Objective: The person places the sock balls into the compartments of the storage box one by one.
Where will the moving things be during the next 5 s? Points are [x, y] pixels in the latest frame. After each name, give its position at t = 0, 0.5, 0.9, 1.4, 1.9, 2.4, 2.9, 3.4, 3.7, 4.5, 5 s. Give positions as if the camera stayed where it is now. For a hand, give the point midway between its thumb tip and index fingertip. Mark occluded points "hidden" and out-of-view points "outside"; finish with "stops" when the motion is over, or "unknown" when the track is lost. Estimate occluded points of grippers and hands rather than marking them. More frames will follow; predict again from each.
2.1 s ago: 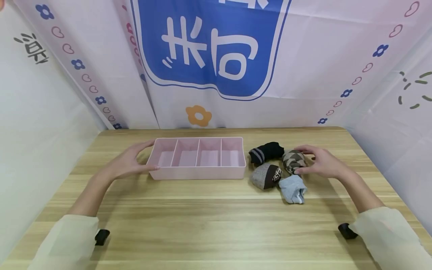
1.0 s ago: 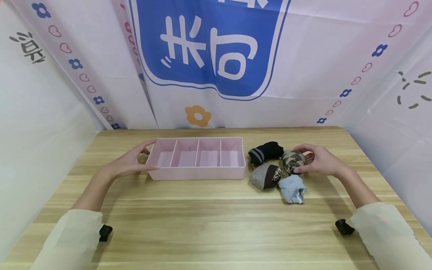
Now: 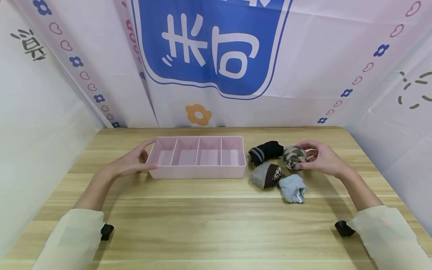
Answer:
olive and beige argyle sock ball: [294, 158] [287, 155] [281, 153] [275, 149] [264, 148] [253, 148] [241, 148] [229, 151] [224, 150] [211, 151] [200, 151]
right hand: [289, 156] [284, 153] [276, 151] [271, 147] [259, 146] [249, 145] [237, 146] [224, 149] [218, 148] [206, 149] [194, 148]

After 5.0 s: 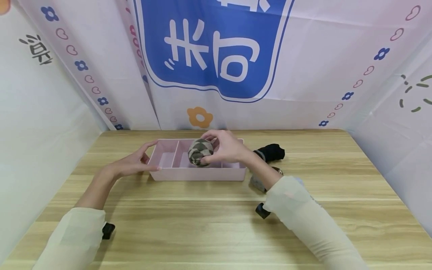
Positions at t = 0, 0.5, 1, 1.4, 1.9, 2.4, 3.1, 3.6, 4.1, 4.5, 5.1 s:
olive and beige argyle sock ball: [200, 153] [193, 152] [186, 154] [183, 156] [179, 156] [175, 155] [171, 151] [165, 151] [164, 159] stops
right hand: [195, 150] [189, 150] [182, 152] [178, 153] [174, 154] [170, 152] [165, 147] [160, 148] [159, 156] [159, 156] [173, 157]

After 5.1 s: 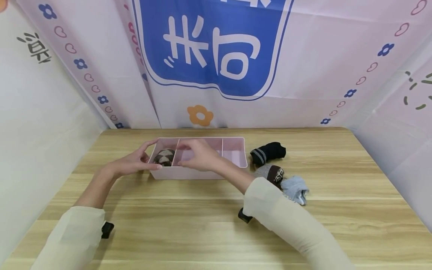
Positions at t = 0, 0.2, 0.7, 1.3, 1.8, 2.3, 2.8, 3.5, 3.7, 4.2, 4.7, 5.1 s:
right hand: [173, 156] [181, 152] [206, 147] [239, 137] [262, 141] [259, 150] stops

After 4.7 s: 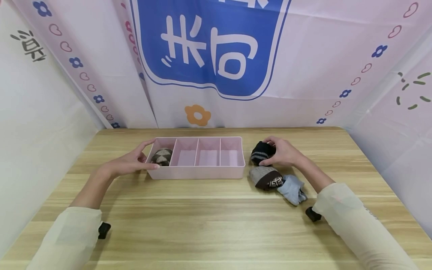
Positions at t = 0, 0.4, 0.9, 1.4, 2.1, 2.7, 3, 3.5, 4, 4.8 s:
black sock ball with grey stripes: [263, 153] [263, 153] [263, 149] [259, 145] [244, 141] [227, 143] [223, 143] [214, 146] [206, 148] [193, 149]
right hand: [256, 152] [257, 151] [257, 147] [254, 143] [239, 140] [223, 142] [219, 143] [210, 145] [201, 146] [187, 147]

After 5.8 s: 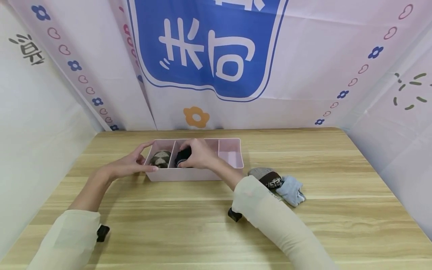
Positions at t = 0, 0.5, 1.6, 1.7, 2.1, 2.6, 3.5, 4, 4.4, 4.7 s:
right hand: [174, 158] [175, 157] [222, 150] [226, 149] [244, 151] [268, 162] [282, 186] [285, 186] [291, 182] [292, 175]

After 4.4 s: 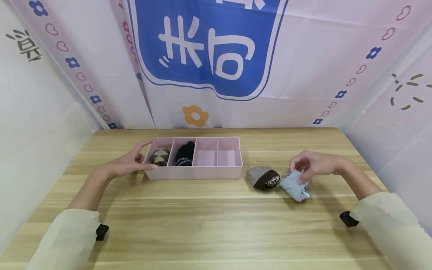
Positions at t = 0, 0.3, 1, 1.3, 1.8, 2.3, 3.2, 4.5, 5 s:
light blue sock ball: [295, 186] [296, 181] [285, 157] [272, 160] [264, 155] [257, 157] [256, 151] [205, 153] [206, 158]
right hand: [290, 181] [290, 174] [284, 156] [276, 159] [266, 160] [260, 158] [255, 150] [202, 150] [204, 155]

